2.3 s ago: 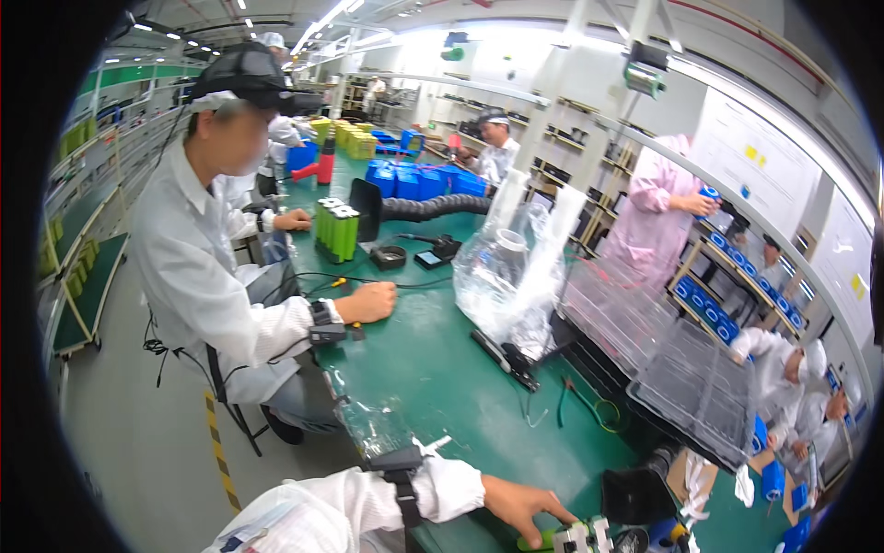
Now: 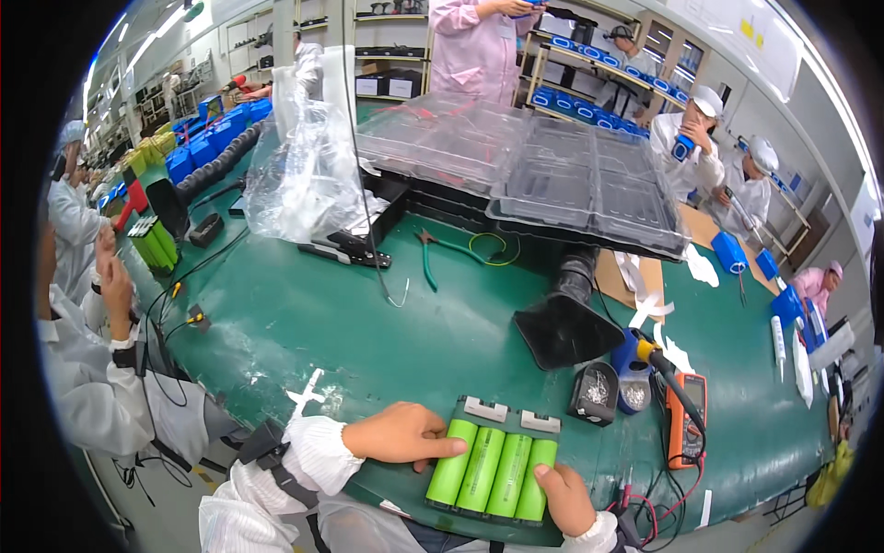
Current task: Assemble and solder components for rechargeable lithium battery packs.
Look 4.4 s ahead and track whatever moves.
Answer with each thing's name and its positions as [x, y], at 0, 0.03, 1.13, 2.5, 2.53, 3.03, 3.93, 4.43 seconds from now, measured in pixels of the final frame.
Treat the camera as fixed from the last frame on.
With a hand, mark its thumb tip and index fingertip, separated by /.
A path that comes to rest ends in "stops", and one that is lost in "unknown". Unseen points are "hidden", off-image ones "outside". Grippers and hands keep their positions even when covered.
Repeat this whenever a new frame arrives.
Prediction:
green four-cell battery pack: [493, 466] [497, 465] [376, 504] stops
solder wire in black sleeve: [378, 270] [378, 270] [378, 270] [378, 270] [378, 270] [378, 270] [332, 333] [300, 372]
left hand: [461, 450]/[441, 453] [457, 449]/[445, 450] [469, 459]/[440, 454] [426, 405]/[419, 382] [413, 387]/[406, 367] [429, 315]/[425, 309] outside [494, 502]/[473, 494]
right hand: [542, 468]/[528, 471] [543, 465]/[528, 471] [566, 466]/[566, 462] [599, 452]/[600, 468] [607, 451]/[608, 473] [617, 446]/[609, 459] [556, 531]/[546, 518] [569, 504]/[577, 497]

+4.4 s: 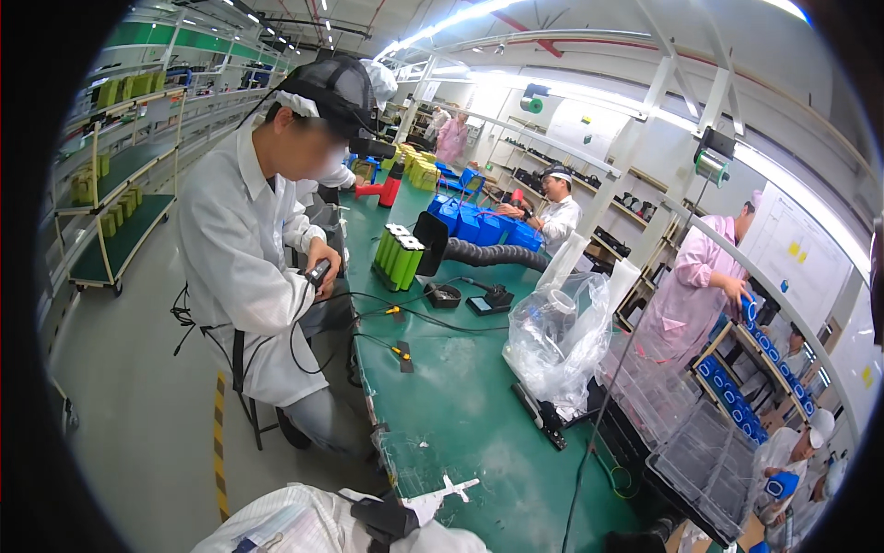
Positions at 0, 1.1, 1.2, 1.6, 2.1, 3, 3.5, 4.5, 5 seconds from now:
solder wire in black sleeve: [576, 498] [617, 508] [619, 506] [636, 512] [648, 529] [610, 523] [579, 523] [504, 494] [528, 503]

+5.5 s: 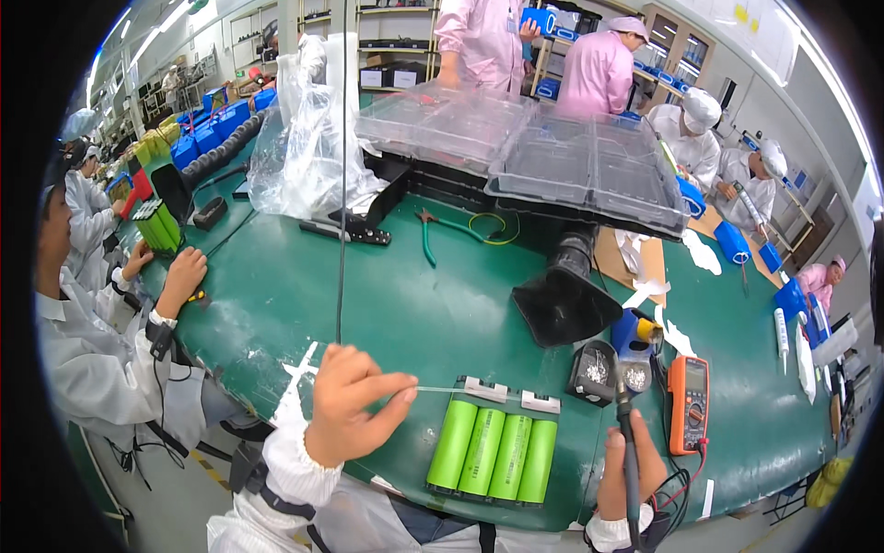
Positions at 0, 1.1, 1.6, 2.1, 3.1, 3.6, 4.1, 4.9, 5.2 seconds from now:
soldering iron with black handle: [628, 449] hidden [602, 448] [585, 443] [580, 446] stops
solder wire in black sleeve: [340, 307] [473, 328] [373, 260] [369, 265] [372, 270] [376, 273] [380, 276] [389, 285] [396, 289]
left hand: [401, 392]/[405, 385] [453, 327]/[446, 327] [424, 359]/[430, 348] [425, 361]/[432, 351] [438, 364]/[441, 358] unknown

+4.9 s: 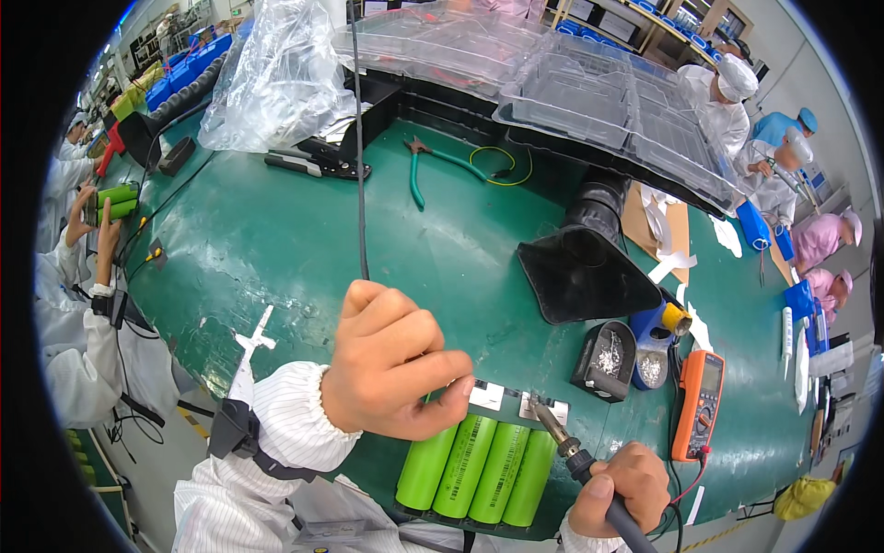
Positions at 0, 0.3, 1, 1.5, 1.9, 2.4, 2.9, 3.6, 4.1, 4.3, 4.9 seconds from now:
soldering iron with black handle: [588, 473] [588, 474] [589, 474] [589, 474] [601, 472] [579, 468] [563, 466] [561, 467] [554, 465] [550, 461] [542, 451]
solder wire in black sleeve: [362, 242] [372, 247] [385, 256] [390, 259] [378, 232] [355, 238] [365, 246] [374, 258] [374, 255] [375, 257] [387, 268]
left hand: [452, 374]/[454, 373] [461, 378]/[462, 377] [466, 383]/[471, 383] [462, 391]/[483, 380] [427, 361]/[447, 348] [418, 362]/[427, 355] [425, 369]/[433, 362] [438, 376]/[448, 371] [443, 378]/[455, 374] [444, 378]/[452, 373] [452, 386]/[459, 375]
right hand: [592, 471]/[606, 476] [591, 471]/[605, 476] [595, 471]/[606, 477] [593, 471]/[606, 479] [616, 471]/[616, 481] [592, 462]/[600, 473] [567, 462]/[580, 472] [568, 463]/[576, 475] [572, 466]/[576, 480] [569, 463]/[574, 475] [576, 469]/[583, 478]

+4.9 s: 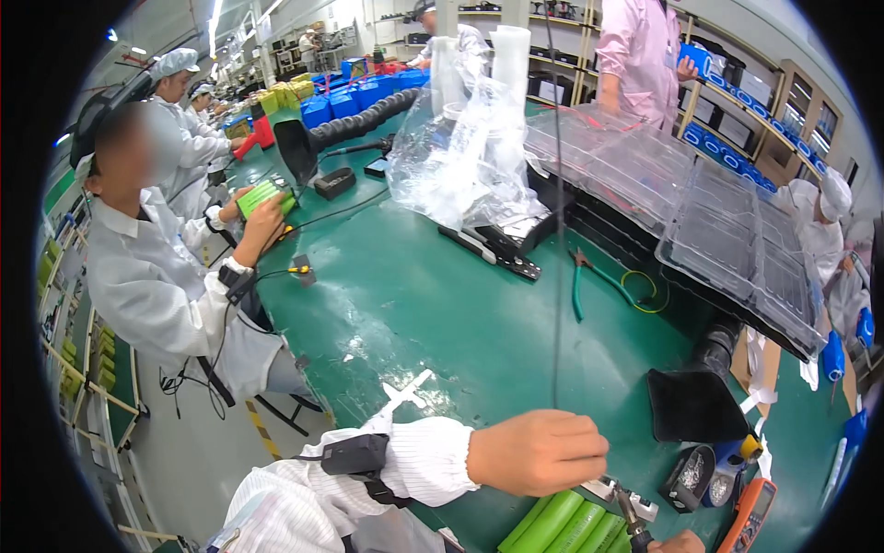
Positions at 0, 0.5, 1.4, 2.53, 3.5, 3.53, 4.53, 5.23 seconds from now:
soldering iron with black handle: [637, 532] [649, 538] [648, 538] [646, 539] [762, 511] [764, 508] [762, 481] [762, 481]
solder wire in black sleeve: [557, 368] [547, 352] [558, 361] [565, 370] [544, 294] [543, 293] [504, 272] [523, 335]
left hand: [579, 473]/[591, 466] [564, 463]/[588, 463] [567, 469]/[589, 467] [565, 475]/[591, 473] [543, 383]/[549, 379] [542, 384]/[549, 380] [534, 362]/[536, 355] [551, 517]/[531, 500]
right hand: [660, 546]/outside [653, 542]/outside [651, 544]/outside [650, 542]/outside [766, 507]/[759, 497] [773, 498]/[766, 489] outside [605, 535]/[601, 539]

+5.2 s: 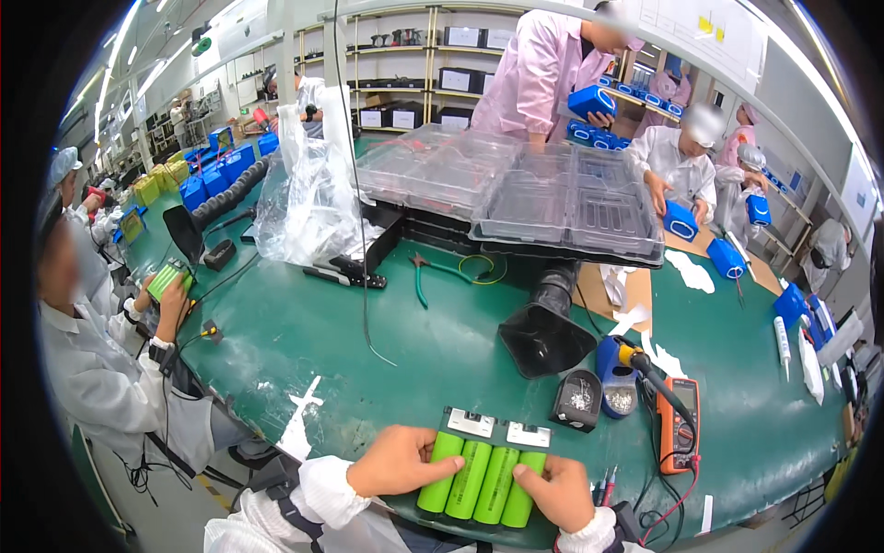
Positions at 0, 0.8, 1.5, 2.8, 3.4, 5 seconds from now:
green four-cell battery pack: [483, 473] [495, 451] stops
soldering iron with black handle: [655, 377] [655, 377] [665, 369] [700, 466] [674, 431] [655, 363]
solder wire in black sleeve: [365, 321] [365, 321] [346, 312] [351, 331] [332, 335] [290, 321]
left hand: [458, 464]/[440, 458] [394, 400]/[391, 385] [405, 379]/[407, 374] [401, 415]/[410, 413] [423, 425]/[422, 424] [312, 404]/[310, 400]
right hand: [516, 467]/[524, 475] [591, 487]/[602, 469] [657, 366]/[657, 354] [713, 483]/[720, 454] [667, 428]/[672, 415] [747, 513]/[749, 502]

